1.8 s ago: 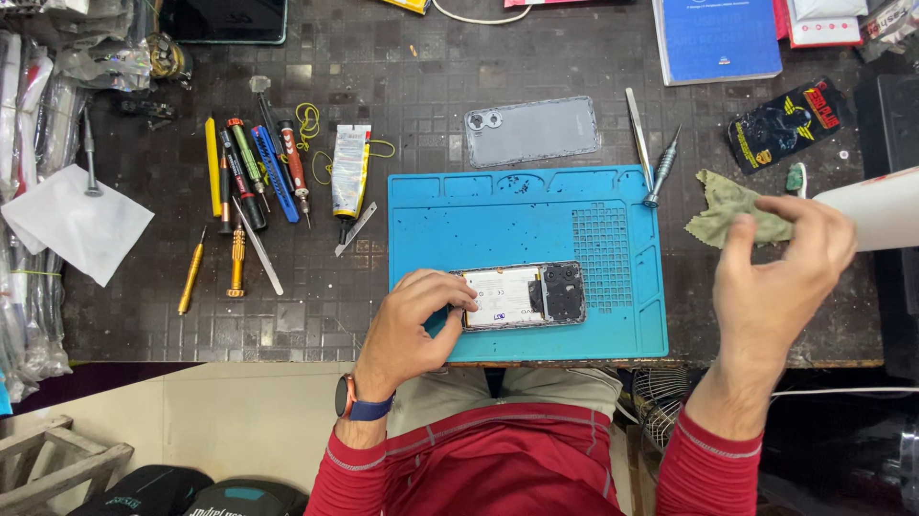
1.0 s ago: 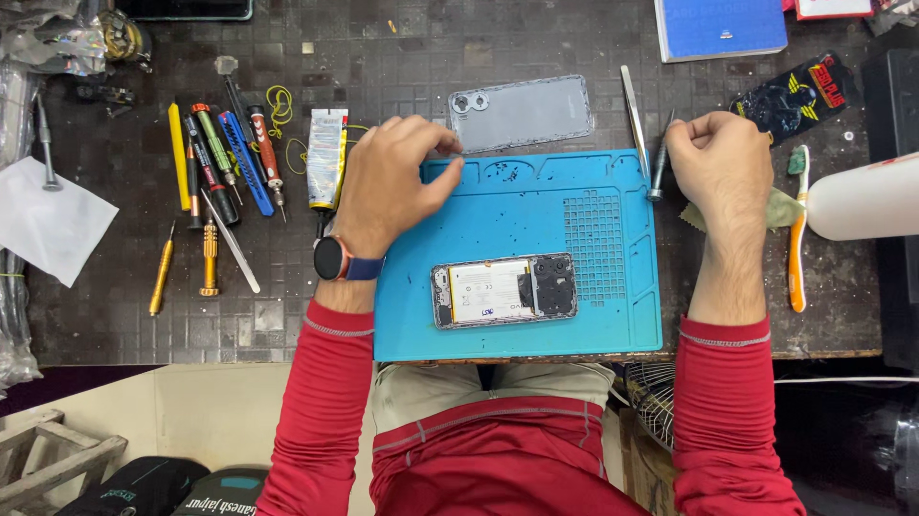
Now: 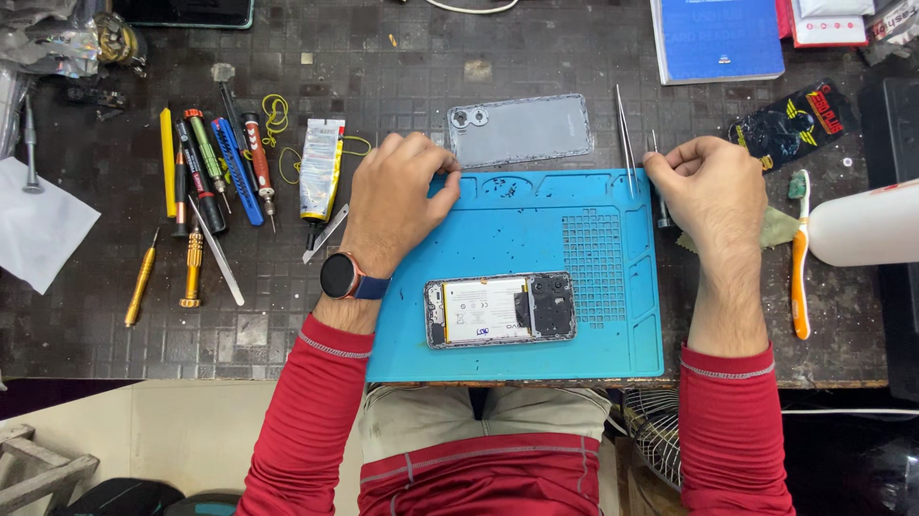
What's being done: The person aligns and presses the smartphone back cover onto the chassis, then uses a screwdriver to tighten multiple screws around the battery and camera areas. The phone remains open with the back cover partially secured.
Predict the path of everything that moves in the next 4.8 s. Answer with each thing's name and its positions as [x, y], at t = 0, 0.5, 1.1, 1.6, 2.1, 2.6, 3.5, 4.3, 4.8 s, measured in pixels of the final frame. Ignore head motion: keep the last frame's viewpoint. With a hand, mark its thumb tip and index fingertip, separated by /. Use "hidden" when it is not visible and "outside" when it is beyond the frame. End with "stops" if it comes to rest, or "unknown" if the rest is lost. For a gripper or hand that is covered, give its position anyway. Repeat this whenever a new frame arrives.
dark grey precision screwdriver: [661, 183] [707, 157] [752, 122] [737, 116] [660, 205] [594, 202] [595, 213] [586, 212] [625, 198]
left hand: [456, 175]/[449, 171] [458, 178]/[451, 170] [459, 171]/[447, 169] [444, 152]/[454, 186] [521, 220]/[516, 262] [523, 212]/[524, 250] [525, 216]/[523, 252] [524, 219]/[535, 254] [524, 213]/[542, 254]
right hand: [651, 159]/[671, 167] [724, 118]/[716, 141] [763, 110]/[763, 120] [722, 118]/[746, 112] [633, 217]/[653, 172] [563, 223]/[629, 161] [566, 226]/[624, 175] [570, 228]/[619, 157] [616, 212]/[664, 130]

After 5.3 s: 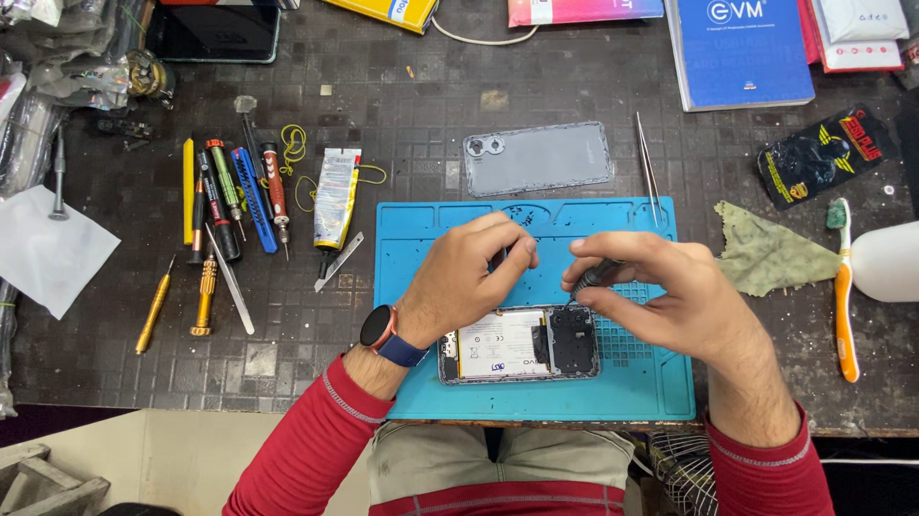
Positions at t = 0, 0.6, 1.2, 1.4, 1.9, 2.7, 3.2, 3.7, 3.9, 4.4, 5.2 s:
dark grey precision screwdriver: [597, 275] [580, 284] [573, 286] [569, 291] [572, 294] [579, 292] [576, 297] [571, 304] [569, 306] [575, 291] [573, 298]
left hand: [528, 245]/[527, 259] [526, 246]/[523, 260] [528, 245]/[523, 259] [528, 246]/[523, 259] [527, 242]/[522, 256] [526, 238]/[523, 251] [521, 231]/[517, 243] [514, 224]/[507, 229] [497, 214]/[492, 215] [493, 223]/[493, 208] [504, 219]/[498, 217]
right hand: [585, 294]/[579, 244] [568, 305]/[560, 268] [564, 309]/[559, 275] [573, 309]/[555, 278] [571, 309]/[562, 279] [563, 310]/[546, 268] [574, 312]/[542, 274] [565, 326]/[532, 265] [566, 326]/[526, 274] [562, 309]/[537, 229] [569, 311]/[533, 250]

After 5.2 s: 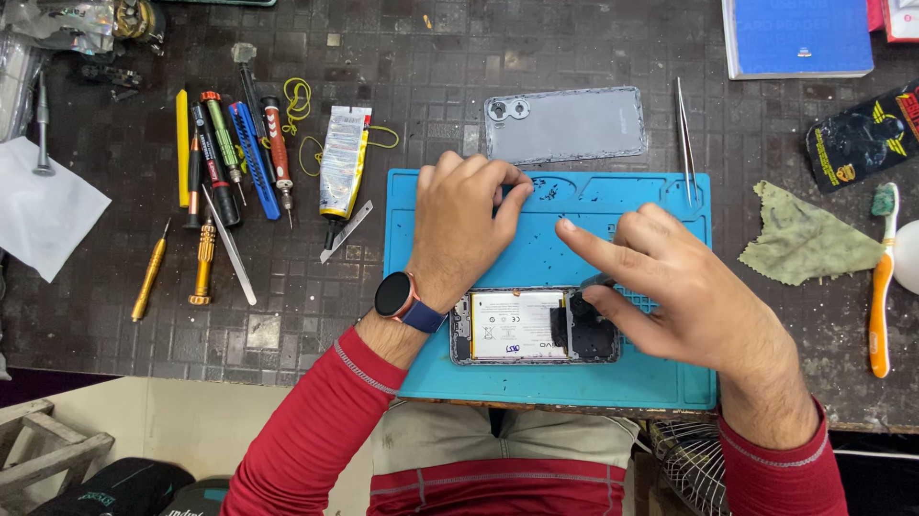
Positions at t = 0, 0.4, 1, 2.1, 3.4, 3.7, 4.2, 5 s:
dark grey precision screwdriver: [599, 282] [598, 282] [606, 280] [605, 274] [697, 237] [671, 244] [660, 254] [627, 254]
left hand: [526, 191]/[519, 189] [524, 187]/[519, 186] [521, 170]/[523, 189] [517, 190]/[514, 191] [560, 232]/[562, 260] [562, 234]/[566, 261] [564, 234]/[572, 261] [545, 205]/[590, 215]
right hand: [592, 295]/[560, 228] [587, 303]/[562, 224] [597, 293]/[565, 224] [599, 290]/[569, 233] [629, 247]/[748, 183] [611, 252]/[704, 199] [606, 257]/[689, 218] [610, 284]/[604, 206]

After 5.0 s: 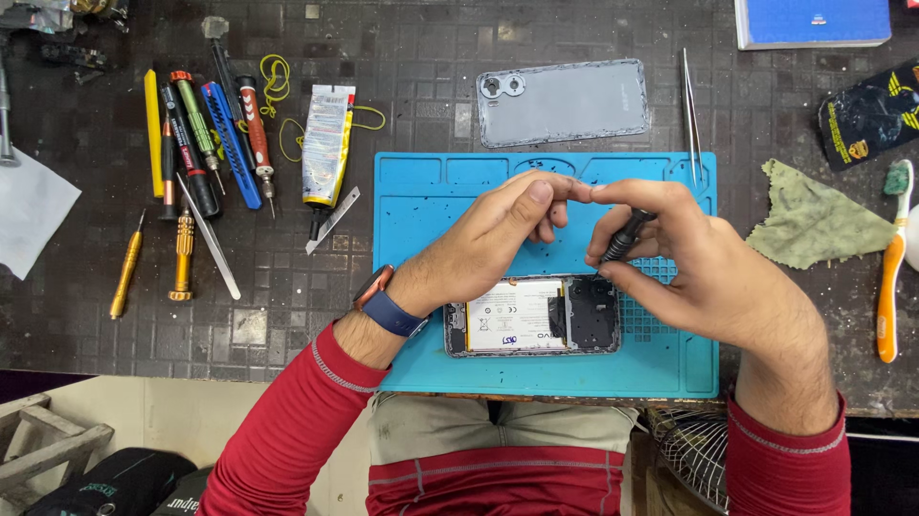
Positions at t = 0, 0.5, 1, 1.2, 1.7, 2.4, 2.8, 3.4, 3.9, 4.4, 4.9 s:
dark grey precision screwdriver: [626, 236] [622, 237] [620, 268] [633, 272] [623, 268] [633, 260] [634, 263] [633, 258] [635, 250] [653, 227] [660, 219]
left hand: [539, 185]/[587, 195] [538, 185]/[585, 198] [535, 183]/[587, 197] [536, 183]/[586, 198] [535, 180]/[585, 192] [526, 173]/[578, 185] [512, 155]/[522, 159] [525, 188]/[523, 176] [513, 182]/[524, 161] [520, 190]/[523, 178] [529, 189]/[521, 183]
right hand: [608, 268]/[601, 185] [608, 268]/[598, 192] [618, 292]/[611, 261] [606, 299]/[609, 263] [607, 287]/[596, 249] [644, 297]/[603, 234] [645, 287]/[590, 244] [623, 280]/[597, 234] [631, 271]/[608, 221] [644, 242]/[636, 198] [647, 235]/[646, 188]

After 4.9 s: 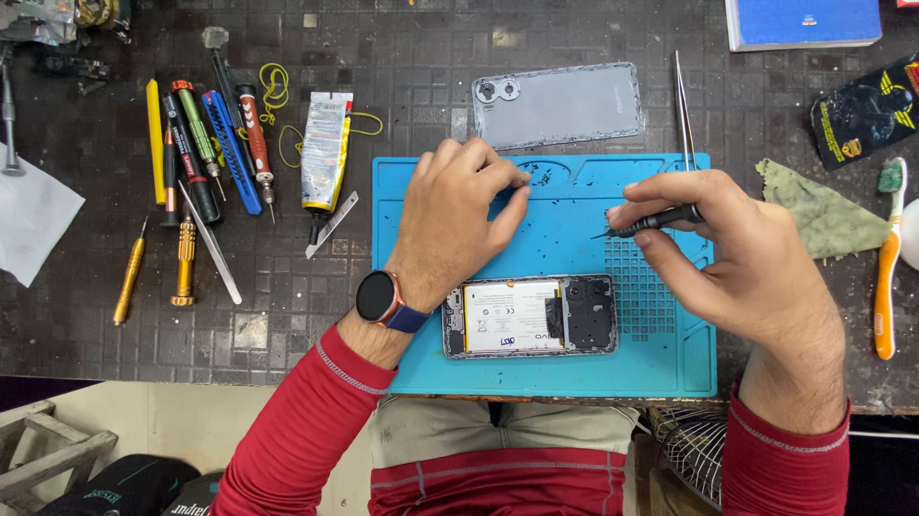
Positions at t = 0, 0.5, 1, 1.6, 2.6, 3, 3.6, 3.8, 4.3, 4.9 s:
dark grey precision screwdriver: [655, 221] [684, 189] [763, 216] [702, 248] [676, 238] [669, 246] [675, 247] [725, 217] [701, 322] [655, 324]
left hand: [524, 191]/[516, 185] [518, 185]/[508, 184] [519, 191]/[530, 240] [551, 219]/[556, 266] [553, 212]/[558, 253] [557, 216]/[565, 255] [533, 188]/[575, 244] [556, 237]/[598, 251] [548, 364]/[592, 279] [555, 368]/[583, 287]
right hand: [641, 236]/[640, 190] [675, 194]/[716, 126] [682, 195]/[835, 192] [630, 234]/[757, 217] [609, 239]/[712, 218] [604, 242]/[716, 233] [608, 238]/[733, 199] [658, 218]/[846, 172] [652, 323]/[785, 309] [621, 328]/[708, 310]

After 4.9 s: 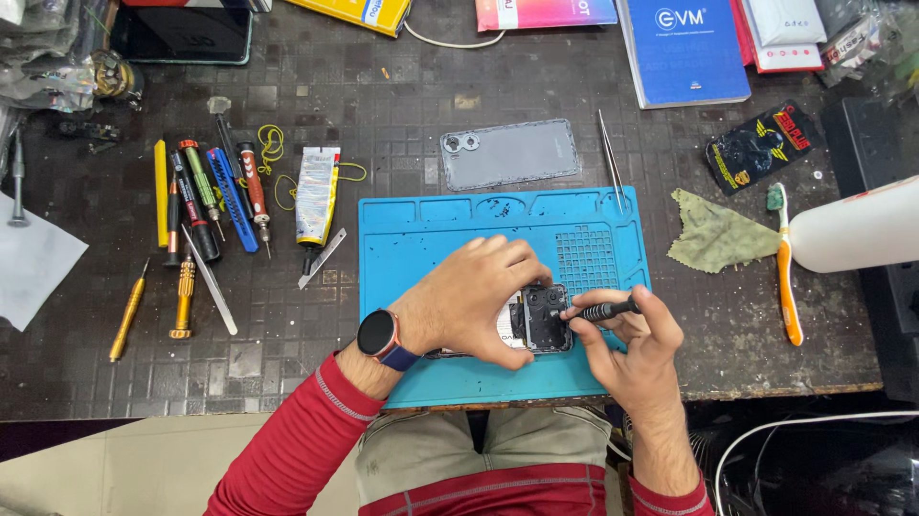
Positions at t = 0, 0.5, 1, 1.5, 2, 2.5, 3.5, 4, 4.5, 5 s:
left hand: [524, 358]/[539, 286] [525, 357]/[540, 285] [525, 354]/[541, 282] [525, 353]/[541, 279] [526, 352]/[542, 278] [526, 352]/[542, 278] [527, 356]/[540, 281] [527, 353]/[538, 279] [529, 354]/[539, 277] [535, 339]/[532, 272]
right hand: [576, 322]/[635, 288] [598, 322]/[608, 295] [596, 341]/[622, 304] [594, 324]/[622, 297] [611, 322]/[639, 306] [600, 328]/[633, 300] [583, 328]/[636, 307] stops

